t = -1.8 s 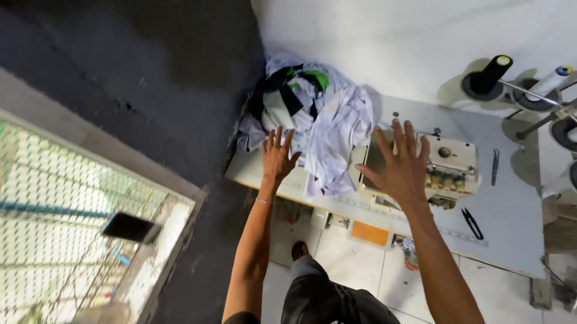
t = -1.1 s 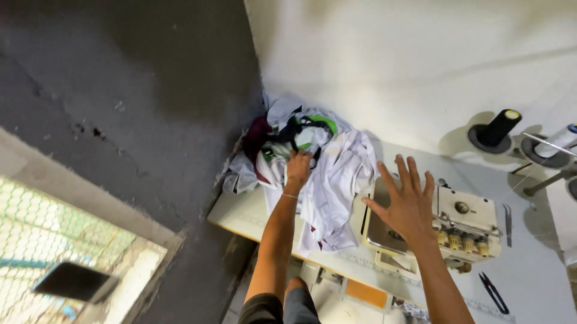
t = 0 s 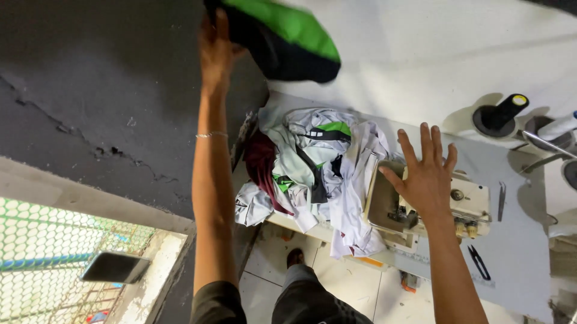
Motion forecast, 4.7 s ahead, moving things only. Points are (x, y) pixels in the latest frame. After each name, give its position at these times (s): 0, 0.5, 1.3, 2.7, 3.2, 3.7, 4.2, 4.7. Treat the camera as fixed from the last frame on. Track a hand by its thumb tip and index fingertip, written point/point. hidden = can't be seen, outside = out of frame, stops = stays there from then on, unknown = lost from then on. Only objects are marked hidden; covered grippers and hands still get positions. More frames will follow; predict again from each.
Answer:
light blue-grey garment with black trim: (252, 203) (252, 203) (252, 203) (340, 118) (328, 128) (306, 142) (298, 194) (201, 257)
green and black fabric piece: (281, 40) (330, 112) stops
white garment with cream pattern: (359, 189) (359, 189) (351, 150) hidden hidden hidden (341, 151) (343, 158)
white and maroon garment: (261, 162) (261, 162) hidden (308, 191) (276, 157) (243, 151) stops
left hand: (220, 12)/(222, 5) (334, 175)/(343, 144) (327, 170)/(313, 136) (316, 117)/(314, 115) (274, 63)/(266, 71) (235, 128)/(233, 117) (315, 220)/(301, 208) (174, 227)/(180, 227)
right hand: (382, 168)/(401, 132) (383, 181)/(403, 148) (368, 131)/(369, 122) unknown

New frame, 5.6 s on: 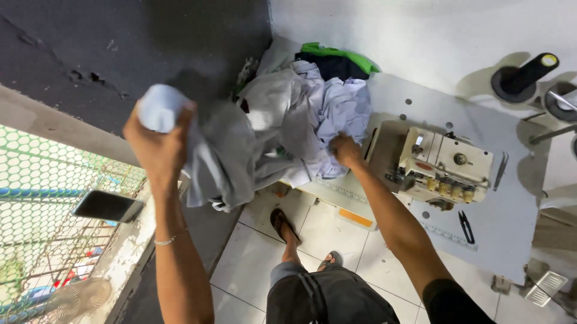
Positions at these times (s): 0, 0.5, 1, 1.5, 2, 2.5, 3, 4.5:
light blue-grey garment with black trim: (212, 148) (279, 145) (236, 142) (235, 120) (106, 201) (143, 201) (172, 194) (186, 193)
green, black and pale mint printed jersey: hidden hidden hidden hidden (253, 107) (253, 107) (279, 65) (338, 69)
white garment with cream pattern: (343, 112) (342, 142) (329, 118) (326, 91) (291, 98) (369, 38) (309, 131) (309, 131)
left hand: (195, 109)/(179, 102) (260, 110)/(254, 114) (273, 91)/(272, 54) (160, 75)/(164, 91) (24, 190)/(23, 210) (79, 187)/(71, 208) (130, 178)/(129, 199) (157, 173)/(162, 170)
right hand: (329, 150)/(330, 144) (338, 110)/(334, 97) (343, 89)/(346, 96) (344, 96)/(348, 92) (303, 80)/(311, 71) (355, 34)/(362, 31) (299, 71)/(305, 53) unknown

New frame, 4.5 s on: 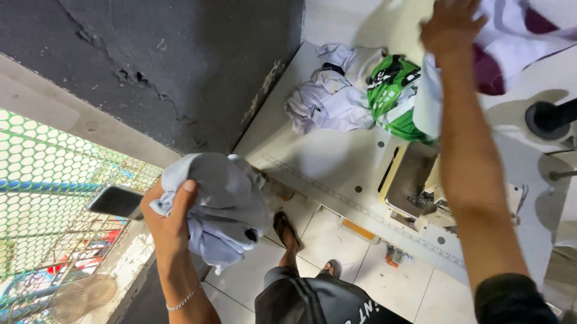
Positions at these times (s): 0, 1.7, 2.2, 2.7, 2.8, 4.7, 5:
light blue-grey garment with black trim: (218, 205) (261, 221) (295, 270) (276, 193) (275, 186) (280, 139) (286, 95)
green, black and pale mint printed jersey: (397, 95) hidden (371, 95) stops
white garment with cream pattern: (332, 95) (332, 95) (332, 95) (332, 95) (332, 95) hidden (397, 126)
white and maroon garment: hidden (452, 113) (452, 113) (432, 60) (427, 50) (358, 66) (358, 66)
left hand: (192, 182)/(195, 178) (247, 186)/(238, 205) (280, 240)/(264, 230) (259, 193)/(249, 179) (262, 183)/(250, 173) (261, 75)/(244, 63) (290, 93)/(291, 70)

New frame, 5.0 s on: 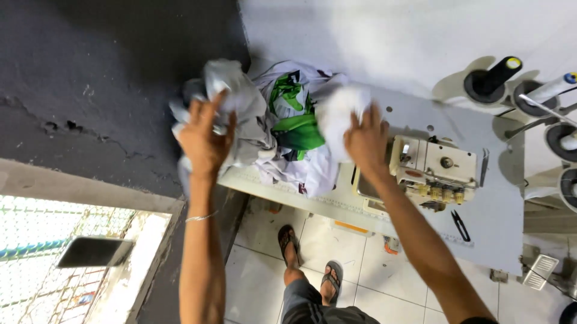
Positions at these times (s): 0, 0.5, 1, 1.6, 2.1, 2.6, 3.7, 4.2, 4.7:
light blue-grey garment with black trim: (225, 117) (238, 155) (241, 160) (236, 158) (235, 159) (244, 177) (186, 283) (153, 279) outside
green, black and pale mint printed jersey: (294, 115) (294, 115) (292, 113) (312, 102) (372, 45) (302, 71) (292, 98) (324, 88) (371, 73)
white garment with cream pattern: (343, 121) (337, 139) (341, 136) (388, 63) (348, 136) stops
left hand: (230, 114)/(223, 94) (275, 175)/(281, 156) (275, 191)/(281, 182) (272, 179)/(267, 169) (263, 167)/(260, 158) (237, 167)/(232, 158) (130, 323)/(124, 317) (99, 303)/(93, 310) outside
right hand: (349, 135)/(349, 114) (308, 170)/(310, 147) (308, 132)/(302, 117) (394, 12)/outside (390, 21)/(394, 11) (347, 30)/(352, 12) (295, 159)/(291, 146) unknown

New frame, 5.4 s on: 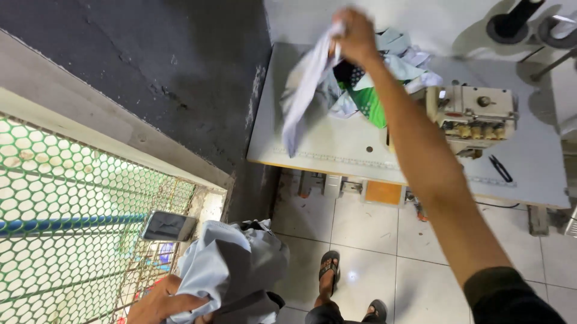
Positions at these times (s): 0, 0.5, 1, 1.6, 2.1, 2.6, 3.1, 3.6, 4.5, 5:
light blue-grey garment with black trim: (233, 270) (250, 254) (236, 259) (345, 210) (415, 253) outside outside outside outside outside
white and maroon garment: (308, 86) (333, 76) (355, 68) (336, 106) (336, 106) (336, 106) hidden hidden hidden hidden
left hand: (212, 311)/outside (221, 282)/(217, 285) (219, 285)/(215, 280) (376, 202)/(386, 196) (474, 268)/(485, 266) outside outside outside outside outside

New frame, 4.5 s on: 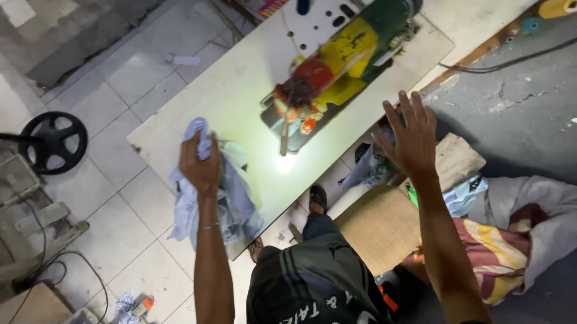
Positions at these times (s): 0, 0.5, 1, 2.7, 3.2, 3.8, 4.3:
light blue-grey garment with black trim: (215, 193) (221, 188) (227, 162) stops
left hand: (214, 136)/(201, 132) (240, 150)/(225, 139) (224, 165)/(186, 160) unknown
right hand: (373, 133)/(384, 105) (375, 92)/(373, 69) (349, 136)/(342, 128) (376, 171)/(374, 172) (327, 131)/(319, 112) (328, 133)/(321, 113) (315, 137)/(308, 119)

